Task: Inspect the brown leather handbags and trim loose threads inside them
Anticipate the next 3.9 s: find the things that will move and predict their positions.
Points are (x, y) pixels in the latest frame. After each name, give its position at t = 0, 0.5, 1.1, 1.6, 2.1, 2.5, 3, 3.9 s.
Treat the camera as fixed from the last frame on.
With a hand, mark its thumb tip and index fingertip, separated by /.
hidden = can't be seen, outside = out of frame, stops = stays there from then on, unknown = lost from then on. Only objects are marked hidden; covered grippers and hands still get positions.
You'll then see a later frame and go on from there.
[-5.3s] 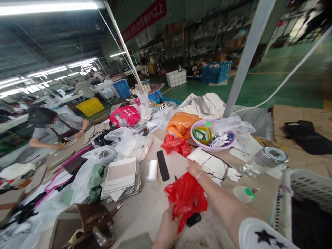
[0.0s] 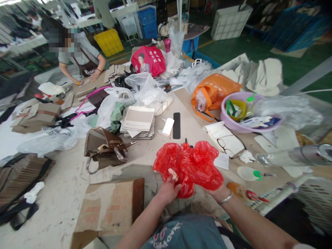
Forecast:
large red plastic bag: (172, 166) (166, 183) (170, 182) (169, 184) (168, 186) (170, 188) (170, 182) (170, 182)
small white flower with green leaves: (173, 175) (156, 190) (171, 199) (133, 212) (144, 200) (149, 199) (153, 198) (193, 233)
left hand: (181, 185)/(181, 180) (153, 193)/(156, 196) (169, 198)/(170, 193) (131, 214)/(134, 204) (138, 203)/(143, 197) (145, 197)/(148, 194) (152, 194)/(154, 192) (197, 229)/(199, 227)

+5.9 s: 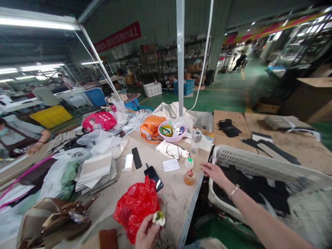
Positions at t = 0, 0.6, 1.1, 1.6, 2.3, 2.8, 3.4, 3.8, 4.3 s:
small white flower with green leaves: (159, 219) (161, 198) (163, 182) (182, 181) (183, 191) (180, 194) (173, 195) (181, 194) (173, 191)
crumpled white tissue: (185, 154) (192, 153) (200, 152) (184, 188) (189, 195) (187, 198) (188, 187) (184, 196) (181, 194)

